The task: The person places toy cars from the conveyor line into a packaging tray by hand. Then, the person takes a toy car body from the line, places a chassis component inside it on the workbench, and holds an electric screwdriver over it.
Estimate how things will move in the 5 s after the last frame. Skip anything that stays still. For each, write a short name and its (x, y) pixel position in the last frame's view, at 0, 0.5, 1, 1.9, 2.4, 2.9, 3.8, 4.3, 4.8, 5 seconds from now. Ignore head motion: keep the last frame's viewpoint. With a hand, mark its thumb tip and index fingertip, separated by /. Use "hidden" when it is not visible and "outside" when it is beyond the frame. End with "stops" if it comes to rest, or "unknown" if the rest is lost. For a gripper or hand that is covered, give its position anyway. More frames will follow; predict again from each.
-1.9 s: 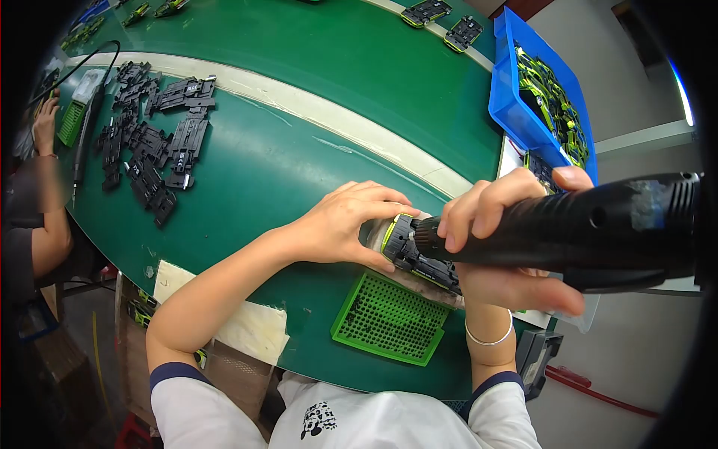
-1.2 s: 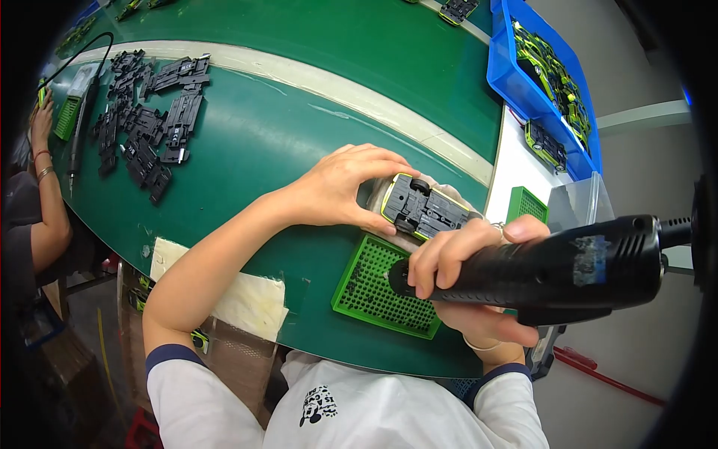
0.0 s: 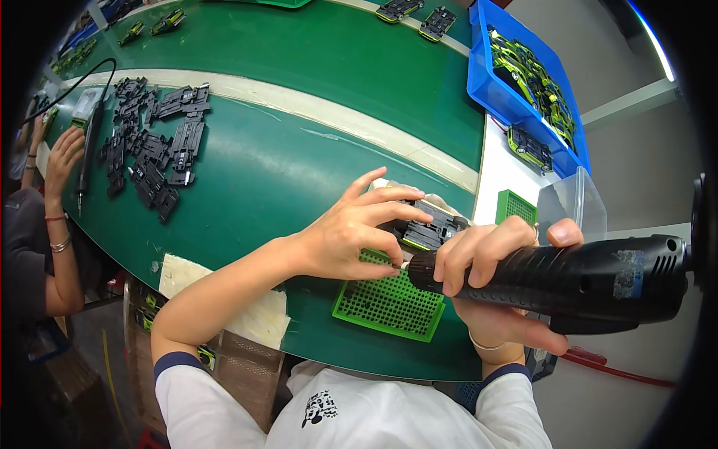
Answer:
black electric screwdriver: (550, 278) (551, 274) (552, 158) (516, 141) (510, 139) (533, 265) (490, 293) (618, 287) (615, 248) (610, 241)
lime-green and black toy car: (426, 224) (424, 225) (414, 227) (410, 225) (409, 225) (414, 219) (417, 220) (436, 230) stops
left hand: (392, 268)/(385, 263) (389, 268)/(384, 263) (385, 243)/(403, 181) (380, 241)/(394, 188) (380, 242)/(393, 187) (383, 237)/(398, 187) (383, 238)/(398, 188) (432, 270)/(469, 241) (441, 261)/(471, 243) (441, 260)/(470, 242)
right hand: (563, 372)/(561, 220) (566, 372)/(556, 206) (565, 262)/(497, 94) (504, 258)/(442, 109) (518, 241)/(435, 103) (560, 355)/(536, 193) (467, 346)/(453, 249) (610, 353)/(622, 241) (601, 305)/(577, 211) (594, 297)/(569, 206)

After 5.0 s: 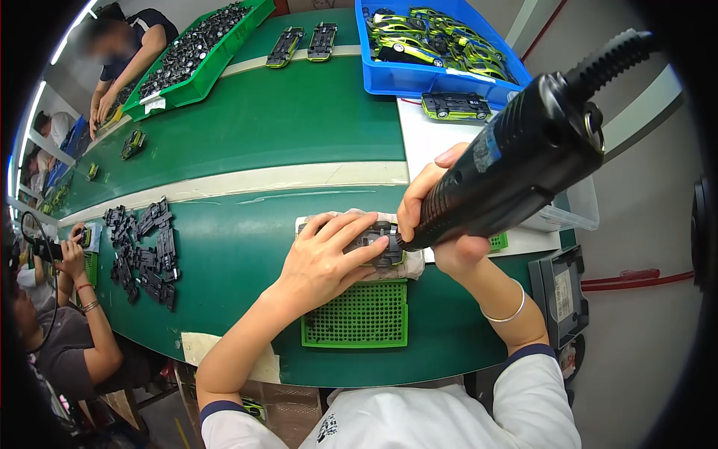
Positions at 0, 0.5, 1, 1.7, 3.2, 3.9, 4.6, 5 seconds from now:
black electric screwdriver: (507, 168) (491, 163) (568, 177) (647, 177) (625, 160) (640, 178) (597, 191) (615, 183)
lime-green and black toy car: (357, 242) (356, 242) (350, 242) (169, 133) (186, 150) (201, 145) (238, 416) (244, 402)
left hand: (370, 268)/(386, 242) (371, 267)/(384, 241) (321, 271)/(309, 210) (177, 150)/(179, 114) (188, 168)/(173, 130) (205, 163)/(197, 115) (209, 402)/(186, 407) (211, 380)/(196, 396)
right hand: (490, 262)/(438, 158) (466, 252)/(418, 164) (585, 290)/(519, 121) unknown

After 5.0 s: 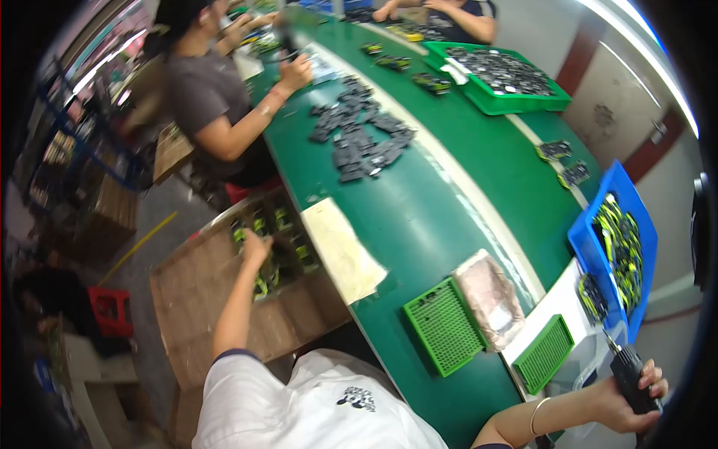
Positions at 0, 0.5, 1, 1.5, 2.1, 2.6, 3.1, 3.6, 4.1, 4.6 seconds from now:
black electric screwdriver: (632, 379) (647, 385) (645, 343) (646, 340) (642, 388) (637, 397) (618, 393) (566, 359) (558, 355) (596, 245)
lime-green and black toy car body: (431, 83) (431, 83) (438, 85) (449, 90) (521, 216) (521, 250) (502, 300) (498, 298) (497, 293) (491, 288)
black plastic chassis plate: hidden hidden hidden hidden hidden hidden (508, 301) (503, 298) (503, 291) (495, 282)
left hand: (272, 238)/(245, 229) (421, 122)/(420, 106) (431, 95)/(432, 79) (449, 98)/(446, 86) (514, 192)/(534, 211) (517, 250)/(529, 243) (490, 306)/(505, 304) (487, 305)/(501, 301) (476, 294)/(509, 268) (468, 278)/(480, 258)

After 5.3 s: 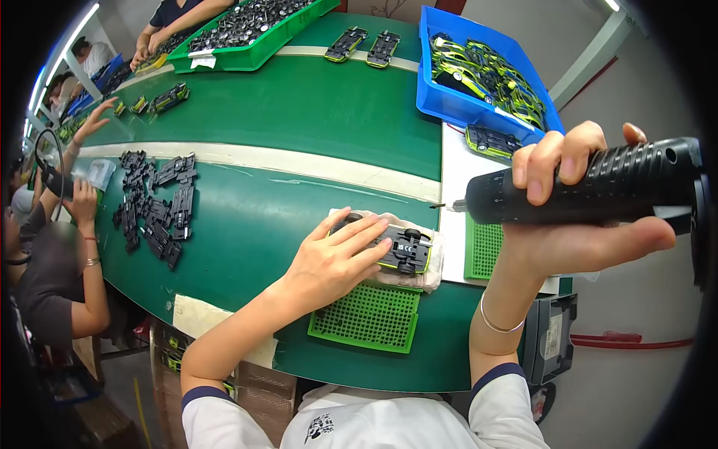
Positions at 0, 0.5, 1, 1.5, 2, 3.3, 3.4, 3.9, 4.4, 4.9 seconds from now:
black electric screwdriver: (583, 187) (607, 193) (629, 204) (631, 207) (621, 199) (596, 163) (593, 162) (593, 166) (582, 156) (591, 155)
black plastic chassis plate: (385, 244) (380, 245) (375, 241) (371, 233) (272, 191) stops
left hand: (376, 269)/(387, 243) (368, 263)/(403, 218) (372, 259)/(409, 212) (365, 254)/(380, 195) (338, 227)/(326, 183) (369, 245)/(353, 216) (369, 244)/(352, 215) (350, 242)/(346, 211) (351, 242)/(349, 217) (352, 242)/(363, 195)
right hand: (669, 266)/(630, 117) (679, 289)/(655, 125) (687, 276)/(673, 147) (686, 277)/(677, 167) (686, 264)/(664, 145) (658, 176)/(620, 106) (656, 172)/(616, 105) (658, 174)/(619, 111) (651, 164)/(606, 98) (659, 173)/(615, 99)

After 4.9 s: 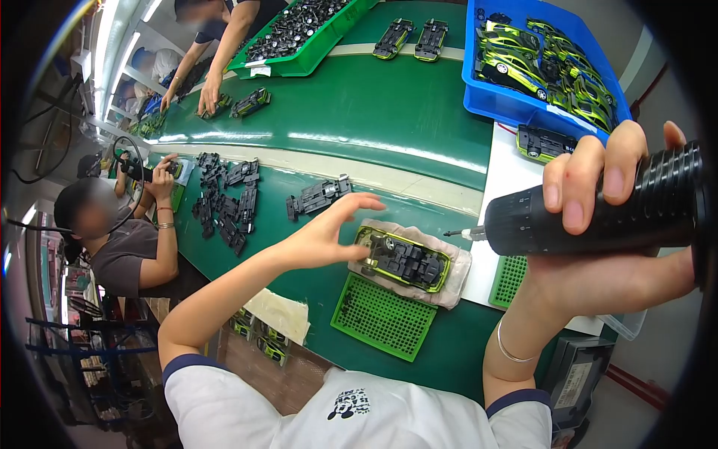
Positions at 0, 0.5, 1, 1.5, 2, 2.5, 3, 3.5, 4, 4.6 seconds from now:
black electric screwdriver: (597, 208) (615, 216) (624, 222) (619, 212) (618, 207) (626, 204) (626, 204) (617, 200) (611, 201) (595, 196)
left hand: (365, 255)/(381, 211) (354, 262)/(381, 237) (381, 233)/(387, 225) (427, 284)/(441, 244) (418, 286)/(437, 253) (422, 300)/(432, 279) (423, 302)/(433, 274) (420, 298)/(434, 262) (386, 292)/(407, 222) (363, 270)/(383, 226)

